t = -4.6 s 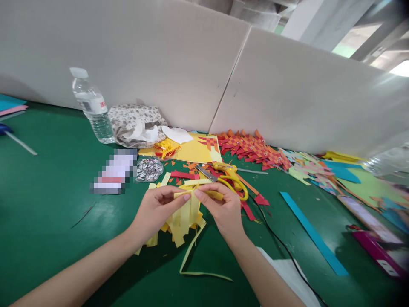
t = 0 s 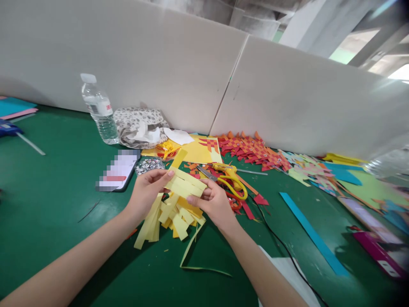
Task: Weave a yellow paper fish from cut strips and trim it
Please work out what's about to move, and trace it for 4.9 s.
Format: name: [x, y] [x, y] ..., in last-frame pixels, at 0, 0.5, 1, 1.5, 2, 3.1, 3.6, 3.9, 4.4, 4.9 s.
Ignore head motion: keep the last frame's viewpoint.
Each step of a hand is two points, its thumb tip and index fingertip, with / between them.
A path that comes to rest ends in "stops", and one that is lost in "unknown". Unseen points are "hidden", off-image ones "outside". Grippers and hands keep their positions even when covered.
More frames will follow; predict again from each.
woven bunch of yellow paper strips: [183, 182] [176, 174] [171, 169] [175, 171] [190, 194] [192, 192] [192, 194] [194, 195] stops
left hand: [174, 173]/[173, 175] [166, 166]/[165, 167] [163, 163]/[160, 165] [165, 168]/[164, 169] [186, 185]/[183, 190] [184, 195]/[188, 180] [185, 190]/[186, 174] [186, 191]/[187, 175] [187, 192]/[187, 176] [187, 193]/[185, 189]
right hand: [188, 198]/[195, 183] [192, 196]/[198, 187] [201, 186]/[205, 190] [217, 174]/[220, 171] [188, 198]/[192, 197] [189, 199]/[195, 204] [189, 200]/[192, 201] [191, 195]/[192, 199] [189, 196]/[191, 198] [194, 193]/[196, 197]

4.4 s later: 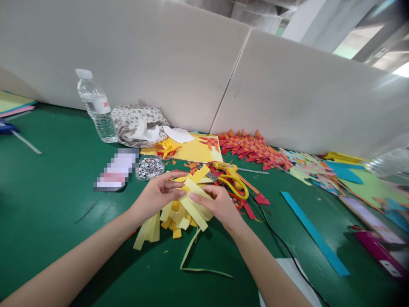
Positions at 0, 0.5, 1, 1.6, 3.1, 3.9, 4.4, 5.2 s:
woven bunch of yellow paper strips: [194, 196] [194, 198] [197, 201] [197, 202] [195, 178] [191, 170] [185, 170] [193, 178]
left hand: [187, 192]/[187, 176] [188, 193]/[185, 189] [190, 200]/[194, 194] [191, 203]/[197, 199] [184, 187]/[184, 173] [177, 180]/[175, 165] [177, 179]/[173, 166] [183, 189]/[184, 176]
right hand: [190, 196]/[191, 198] [194, 193]/[196, 197] [199, 186]/[199, 191] [197, 190]/[202, 196] [204, 186]/[214, 164] [219, 173]/[218, 166] [221, 174]/[222, 168] [214, 177]/[223, 165]

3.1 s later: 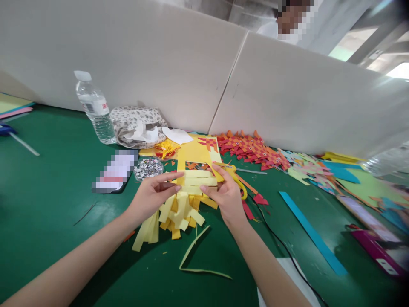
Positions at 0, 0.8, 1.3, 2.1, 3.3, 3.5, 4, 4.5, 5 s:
woven bunch of yellow paper strips: [194, 179] [189, 171] [184, 170] [191, 178] [192, 182] [191, 183] [189, 185] [184, 176] [179, 169]
left hand: [182, 188]/[183, 174] [175, 181]/[173, 166] [176, 180]/[171, 167] [182, 189]/[183, 177] [183, 191]/[185, 179] [183, 191]/[185, 179] [178, 196]/[188, 181] [178, 183]/[178, 172] [172, 179]/[170, 166]
right hand: [203, 187]/[212, 165] [217, 174]/[216, 167] [219, 175]/[221, 168] [213, 178]/[221, 165] [190, 207]/[203, 173] [188, 211]/[200, 176] [184, 213]/[195, 177] [192, 206]/[199, 180] [192, 189]/[195, 188]

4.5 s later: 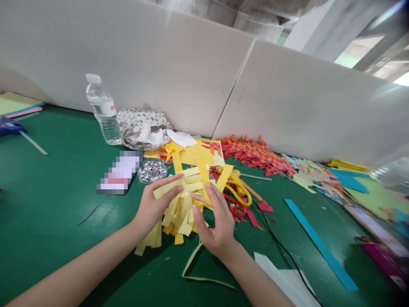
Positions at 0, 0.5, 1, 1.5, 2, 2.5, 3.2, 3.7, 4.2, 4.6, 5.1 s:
woven bunch of yellow paper strips: [190, 181] [185, 173] [192, 182] [196, 184] [202, 187] [198, 191] [194, 189] [192, 188] [182, 181] [190, 194] [202, 189]
left hand: [183, 187]/[183, 176] [177, 183]/[175, 170] [187, 197]/[190, 184] [191, 202]/[193, 190] [190, 198]/[187, 173] [191, 193]/[180, 173] [188, 188]/[181, 173] [192, 193]/[183, 179] [182, 186]/[167, 162] [185, 200]/[179, 166] [180, 204]/[184, 166]
right hand: [197, 212]/[205, 186] [198, 195]/[201, 193] [196, 193]/[194, 197] [197, 194]/[196, 190] [203, 190]/[201, 185] [194, 197]/[192, 187] [194, 197]/[191, 196] [191, 199]/[190, 197] [188, 208]/[192, 195] [184, 213]/[190, 192] [187, 211]/[197, 183]

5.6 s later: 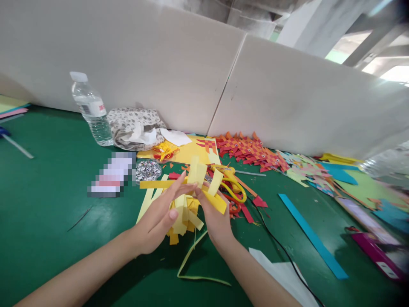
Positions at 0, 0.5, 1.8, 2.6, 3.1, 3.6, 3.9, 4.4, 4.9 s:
woven bunch of yellow paper strips: [198, 184] [198, 185] [187, 198] [189, 197] [186, 194] [190, 191] [197, 190] [191, 191] [189, 192]
left hand: [177, 208]/[188, 176] [188, 196]/[187, 187] [188, 200]/[190, 198] [191, 201]/[190, 192] [189, 198]/[190, 191] [188, 205]/[189, 196] [176, 191]/[183, 189] [185, 194]/[184, 183] [179, 185]/[179, 187]
right hand: [198, 190]/[200, 182] [196, 190]/[194, 181] [197, 189]/[198, 188] [195, 193]/[202, 181] [190, 197]/[199, 181] [195, 193]/[204, 178] [198, 191]/[205, 178] [193, 194]/[202, 180] [192, 194]/[201, 180]

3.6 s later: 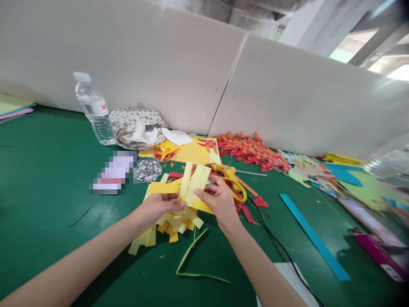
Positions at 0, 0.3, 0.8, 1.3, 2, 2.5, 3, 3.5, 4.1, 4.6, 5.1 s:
left hand: [188, 203]/[189, 195] [176, 189]/[183, 187] [185, 193]/[184, 181] [179, 183]/[179, 185] [178, 184]/[178, 190] [179, 185]/[176, 188] [178, 185]/[177, 189] [180, 186]/[177, 190] [181, 194]/[177, 191] [184, 194]/[171, 191] [183, 197]/[183, 192]

